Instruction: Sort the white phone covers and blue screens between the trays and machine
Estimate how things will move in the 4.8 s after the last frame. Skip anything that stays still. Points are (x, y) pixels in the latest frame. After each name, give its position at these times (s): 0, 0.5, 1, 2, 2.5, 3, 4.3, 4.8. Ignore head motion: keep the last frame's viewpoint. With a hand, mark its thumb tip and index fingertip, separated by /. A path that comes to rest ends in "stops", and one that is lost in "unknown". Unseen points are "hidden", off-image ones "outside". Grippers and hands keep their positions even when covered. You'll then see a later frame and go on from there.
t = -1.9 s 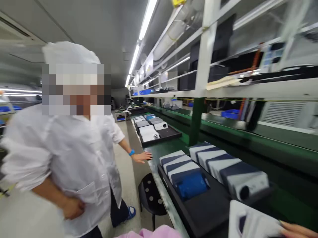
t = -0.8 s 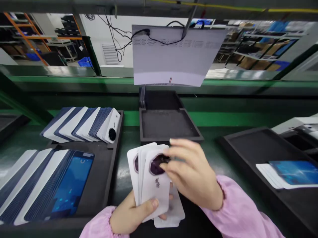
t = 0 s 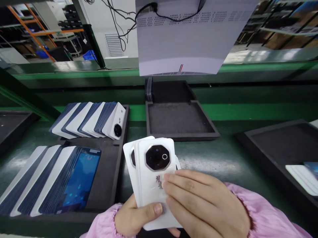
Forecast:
fanned bunch of white phone covers: (150, 184) (153, 185) (160, 183) (147, 177) (150, 180) outside outside outside
white phone cover with blue inner side: (158, 183) (162, 185) (195, 141) (253, 185) (244, 179) hidden hidden (178, 200)
white phone cover: hidden hidden (165, 185) (152, 178) (153, 181) outside outside outside
left hand: (165, 208)/(181, 204) (166, 209)/(181, 215) (169, 207)/(178, 187) (160, 199)/(167, 177) (161, 204)/(172, 184) outside/(218, 234) outside outside/(134, 220)
right hand: (185, 203)/(168, 201) (189, 202)/(169, 190) (220, 126)/(218, 118) (201, 142)/(197, 148) (201, 143)/(185, 144) unknown

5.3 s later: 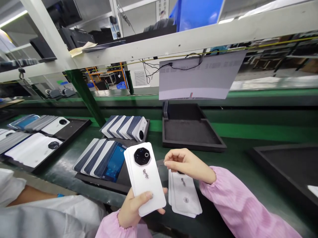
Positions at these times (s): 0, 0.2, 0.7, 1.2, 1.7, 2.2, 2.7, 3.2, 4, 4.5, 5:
fanned bunch of white phone covers: (145, 178) (145, 174) (146, 169) (153, 172) (163, 177) (175, 186) (175, 187) (174, 185) (177, 169) (175, 168) (173, 166)
white phone cover: (147, 178) (147, 174) (147, 169) (153, 172) (164, 178) (176, 187) (176, 187) (175, 186) (179, 170) (178, 168) (176, 165)
left hand: (153, 192)/(159, 179) (151, 185)/(153, 165) (150, 181)/(157, 161) (157, 184)/(163, 166) (168, 191)/(175, 177) (181, 203)/(188, 192) (182, 204)/(189, 194) (180, 201)/(187, 192) (181, 182)/(188, 176) (179, 178)/(186, 174) (176, 175)/(184, 171)
right hand: (164, 164)/(165, 165) (171, 146)/(173, 150) (164, 173)/(164, 167) (172, 157)/(167, 154) (190, 151)/(191, 154) (183, 158)/(183, 160) (182, 158)/(183, 161) (177, 161)/(178, 160) (181, 145)/(176, 140) (174, 149)/(177, 144) (179, 147)/(176, 137)

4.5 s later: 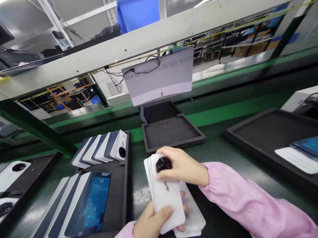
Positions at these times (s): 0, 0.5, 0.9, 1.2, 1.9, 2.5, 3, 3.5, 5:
fanned bunch of white phone covers: (165, 192) (162, 189) (154, 187) (136, 178) (157, 187) (157, 187) (154, 189) (154, 189) (159, 192)
white phone cover: (167, 192) (164, 189) (170, 152) (180, 199) (172, 216) (172, 216) (172, 216) (172, 216) hidden
left hand: (172, 206)/(179, 193) (168, 203)/(175, 190) (162, 197)/(169, 187) (148, 183)/(149, 173) (164, 198)/(169, 188) (164, 199)/(170, 190) (161, 202)/(168, 194) (161, 203)/(170, 197) (167, 206)/(176, 197)
right hand: (157, 169)/(159, 162) (161, 165)/(155, 153) (181, 132)/(176, 127) (175, 169)/(170, 165) (153, 161)/(150, 160) (155, 163)/(156, 169) (156, 196)/(153, 190) (156, 199)/(153, 193) (167, 162)/(163, 159)

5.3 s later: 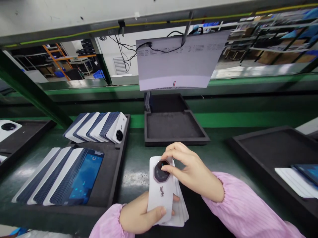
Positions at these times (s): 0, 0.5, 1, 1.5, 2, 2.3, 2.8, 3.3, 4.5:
fanned bunch of white phone covers: (161, 190) (157, 189) (154, 188) (154, 188) (156, 190) (168, 181) (164, 192) hidden hidden
stack of white phone covers: (179, 205) (179, 205) (179, 205) (179, 205) (179, 205) (179, 205) (169, 200) (170, 201) (150, 225)
left hand: (166, 208)/(175, 199) (164, 207)/(174, 202) (162, 208)/(170, 210) (162, 206)/(170, 209) (163, 210)/(176, 208) (161, 201)/(166, 185) (164, 209)/(151, 181) (166, 206)/(161, 179) (145, 200)/(139, 183)
right hand: (165, 164)/(163, 162) (167, 179)/(161, 182) (162, 202)/(152, 196) (160, 201)/(151, 194) (161, 184)/(154, 175) (169, 159)/(164, 156) (166, 167)/(168, 152) (166, 180)/(168, 169) unknown

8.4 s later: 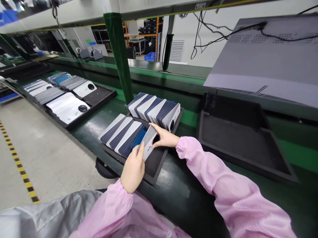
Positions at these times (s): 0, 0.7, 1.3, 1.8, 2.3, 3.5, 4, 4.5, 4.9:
stack of white phone covers: (148, 142) (140, 142) (141, 142) (142, 144) (145, 157) hidden hidden (193, 161) (193, 161)
left hand: (141, 156)/(144, 140) (135, 158)/(131, 145) (135, 158)/(132, 145) (159, 164)/(164, 155) (162, 163)/(165, 156) unknown
right hand: (152, 146)/(148, 122) (147, 146)/(149, 117) (152, 146)/(141, 125) (150, 147)/(149, 120) (144, 151)/(149, 120) outside outside unknown

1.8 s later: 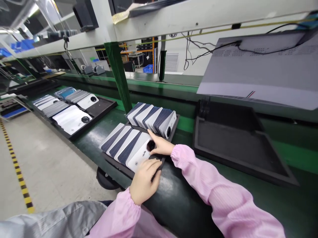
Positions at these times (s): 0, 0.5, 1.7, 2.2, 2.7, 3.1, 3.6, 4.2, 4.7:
stack of white phone covers: (139, 151) (140, 162) hidden hidden (179, 164) stops
small stack of white covers with blue inner sides: hidden hidden outside outside hidden outside (255, 213) (218, 181) (215, 181)
right hand: (150, 154)/(147, 128) (143, 158)/(147, 128) outside unknown

